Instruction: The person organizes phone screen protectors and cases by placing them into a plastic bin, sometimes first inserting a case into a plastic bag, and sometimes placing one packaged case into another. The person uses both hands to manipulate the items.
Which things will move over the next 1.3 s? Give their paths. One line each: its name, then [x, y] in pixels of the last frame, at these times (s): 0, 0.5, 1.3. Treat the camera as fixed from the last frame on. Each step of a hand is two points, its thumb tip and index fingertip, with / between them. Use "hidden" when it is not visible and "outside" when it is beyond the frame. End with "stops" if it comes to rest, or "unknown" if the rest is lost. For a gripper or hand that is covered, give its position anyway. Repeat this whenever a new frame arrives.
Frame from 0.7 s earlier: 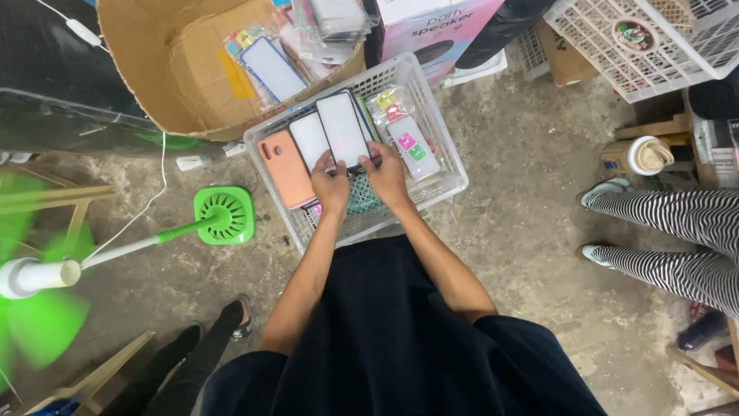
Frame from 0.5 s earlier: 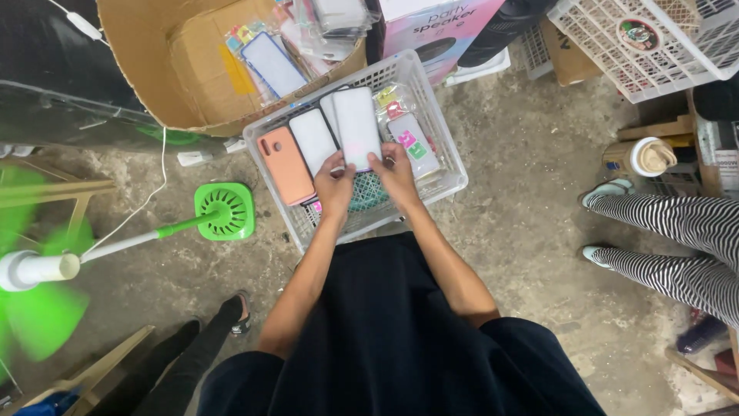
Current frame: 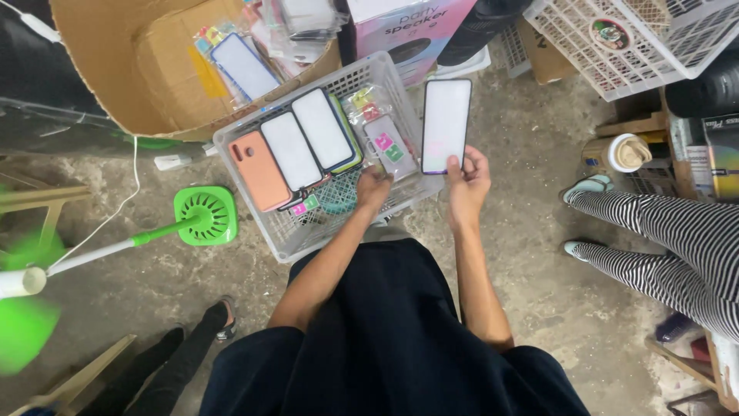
left hand: [392, 176]/[383, 174] [400, 164]/[384, 158] [385, 170]/[386, 167]
right hand: [451, 158]/[463, 146] [461, 155]/[469, 145] [440, 154]/[447, 144]

